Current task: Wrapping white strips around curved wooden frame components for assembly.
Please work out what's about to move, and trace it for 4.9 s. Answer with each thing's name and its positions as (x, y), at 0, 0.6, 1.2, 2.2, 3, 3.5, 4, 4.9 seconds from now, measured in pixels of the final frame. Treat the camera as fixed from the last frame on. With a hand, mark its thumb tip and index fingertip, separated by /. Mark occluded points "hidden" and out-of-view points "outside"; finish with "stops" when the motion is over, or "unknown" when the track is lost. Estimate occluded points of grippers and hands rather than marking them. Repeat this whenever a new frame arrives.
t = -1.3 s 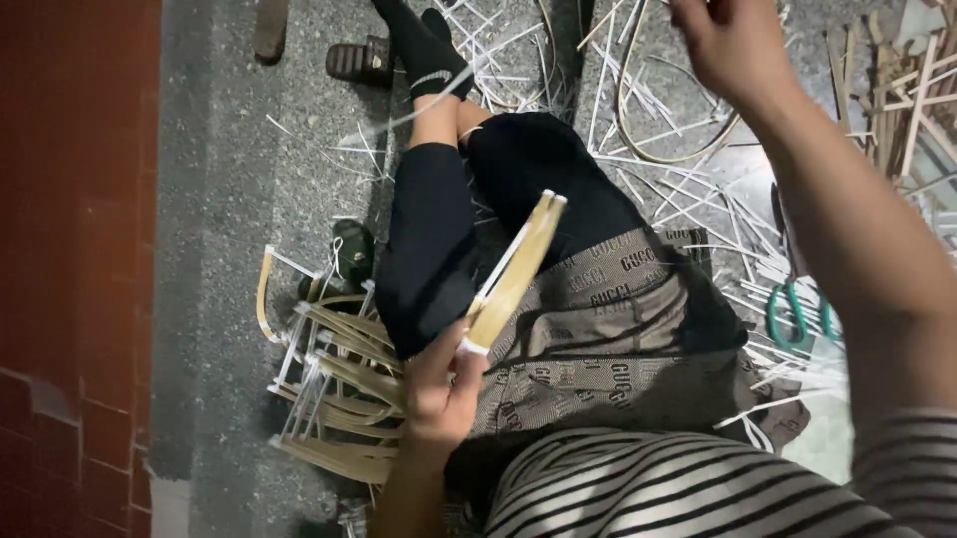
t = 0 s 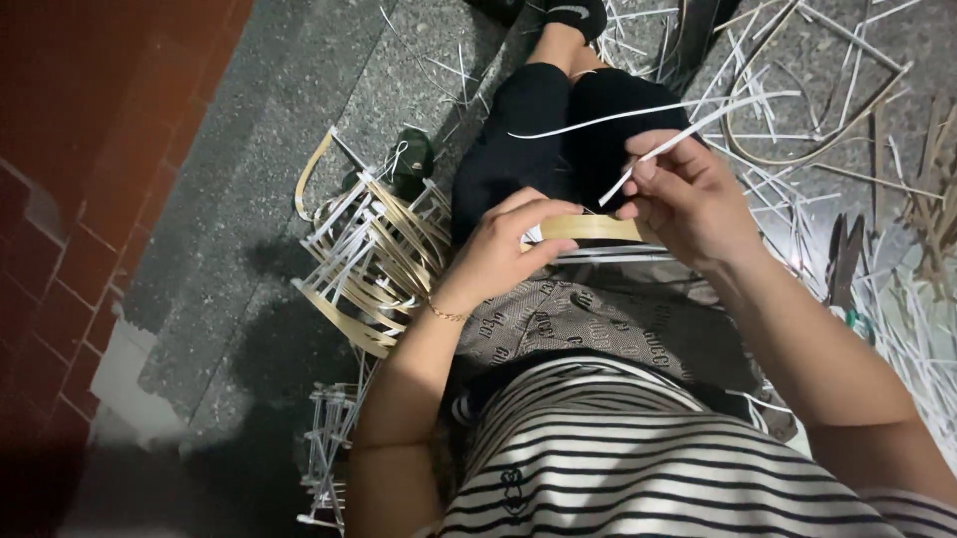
curved wooden frame pair with white bindings: (595, 229) (609, 221) (590, 216) (625, 234) (601, 233) (634, 251) (616, 229) (609, 226)
long white wrapping strip: (703, 117) (699, 155) (713, 168) (555, 109) (646, 247) (669, 88) (640, 135) (646, 126)
left hand: (570, 246)/(574, 210) (581, 237)/(580, 212) (577, 233)/(582, 195) (582, 251)/(582, 210) (565, 239)/(590, 213) (583, 266)/(593, 238) (573, 239)/(583, 221) (567, 237)/(577, 212)
right hand: (643, 166)/(633, 150) (634, 280)/(632, 265) (595, 243)/(606, 249) (567, 210)/(577, 219) (612, 241)/(611, 241) (714, 41)/(677, 58) (597, 263)/(575, 262) (661, 192)/(673, 188)

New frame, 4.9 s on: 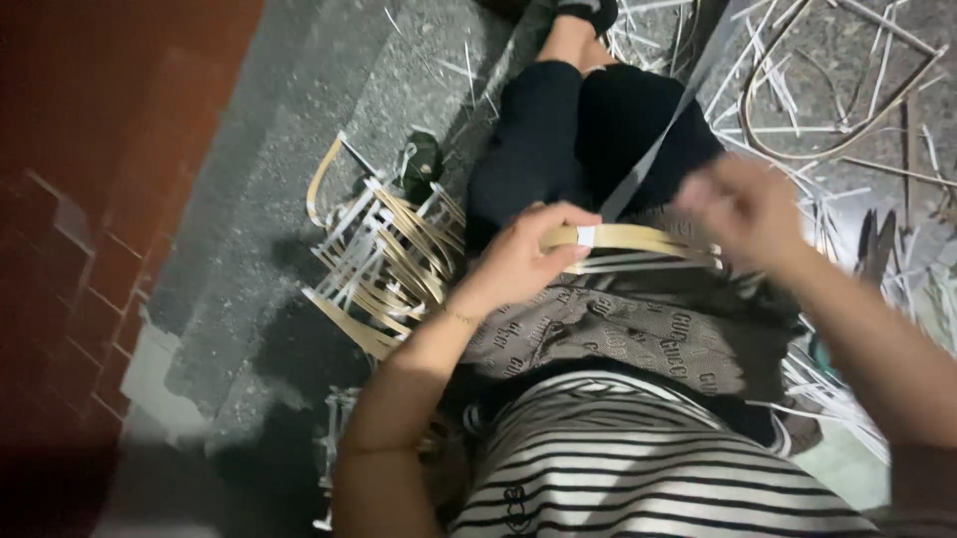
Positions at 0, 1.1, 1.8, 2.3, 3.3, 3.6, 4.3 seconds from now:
curved wooden frame pair with white bindings: (628, 238) (650, 206) (536, 151) (519, 126) (622, 203) (639, 208) (606, 164)
long white wrapping strip: (670, 127) (729, 80) (650, 183) (646, 157) (726, 158) (755, 241) (673, 142)
left hand: (584, 249)/(594, 223) (573, 207)/(586, 179) (523, 199)/(537, 201) (518, 197)/(531, 197) (582, 222)/(604, 221) (586, 221)/(607, 226) (579, 217)/(598, 214)
right hand: (685, 197)/(698, 191) (757, 47)/(749, 68) (849, 163)/(842, 162) outside (634, 225)/(637, 184) (638, 237)/(635, 205) (631, 269)/(604, 249)

